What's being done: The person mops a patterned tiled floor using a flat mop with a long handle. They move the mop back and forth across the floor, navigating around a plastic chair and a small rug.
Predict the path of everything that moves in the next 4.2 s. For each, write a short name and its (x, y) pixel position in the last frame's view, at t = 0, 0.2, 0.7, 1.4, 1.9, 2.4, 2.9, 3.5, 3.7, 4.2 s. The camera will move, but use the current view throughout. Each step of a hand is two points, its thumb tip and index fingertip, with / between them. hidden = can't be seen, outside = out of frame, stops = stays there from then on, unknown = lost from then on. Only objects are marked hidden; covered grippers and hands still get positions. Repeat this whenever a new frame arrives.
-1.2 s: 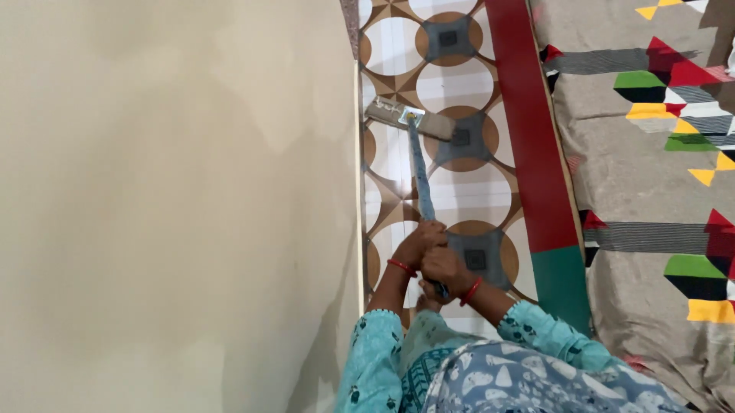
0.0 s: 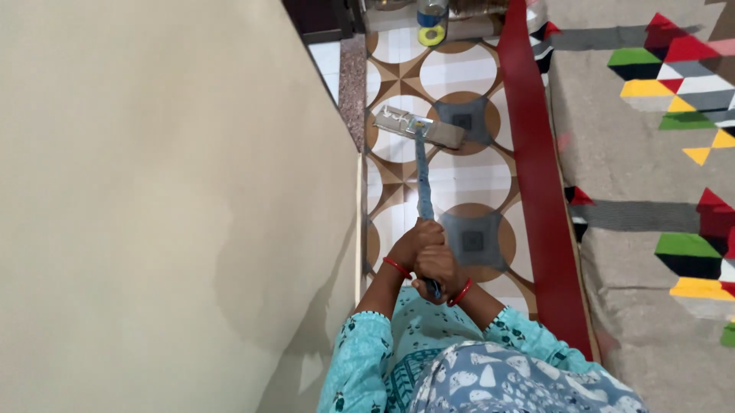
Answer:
flat mop with long blue handle: (423, 172) (424, 182) (394, 135) (401, 169) (421, 174) (399, 143) (344, 143) (361, 143) (363, 137) (437, 190)
left hand: (440, 249)/(436, 247) (447, 260)/(443, 256) (419, 214)/(416, 214) (426, 249)/(422, 249) (447, 250)/(446, 245) (432, 214)/(427, 216) (403, 207)/(400, 213) (403, 225)/(403, 225) (401, 221)/(398, 222) (473, 279)/(466, 279)
right hand: (412, 277)/(425, 278) (426, 284)/(436, 287) (396, 237)/(403, 234) (414, 283)/(416, 279) (433, 280)/(440, 278) (420, 239)/(428, 237) (397, 242)/(401, 237) (394, 253)/(394, 250) (387, 246)/(390, 244) (459, 305)/(470, 306)

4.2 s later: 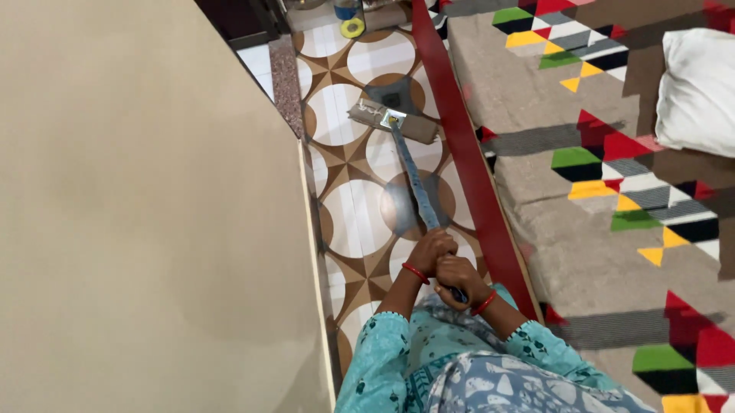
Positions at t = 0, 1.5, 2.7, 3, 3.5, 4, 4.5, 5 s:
flat mop with long blue handle: (412, 173) (404, 185) (259, 150) (249, 144) (260, 139) (282, 136) (239, 143) (251, 161)
left hand: (453, 257)/(446, 257) (441, 272)/(435, 273) (337, 209)/(328, 208) (324, 210)/(318, 214) (339, 207)/(331, 213) (345, 214)/(337, 218) (310, 220)/(302, 223) (330, 238)/(322, 242)
right hand: (439, 287)/(450, 287) (420, 307)/(426, 306) (280, 224)/(296, 222) (255, 221)/(276, 224) (300, 232)/(313, 230) (306, 241)/(315, 240) (237, 243)/(256, 245) (266, 272)/(289, 271)

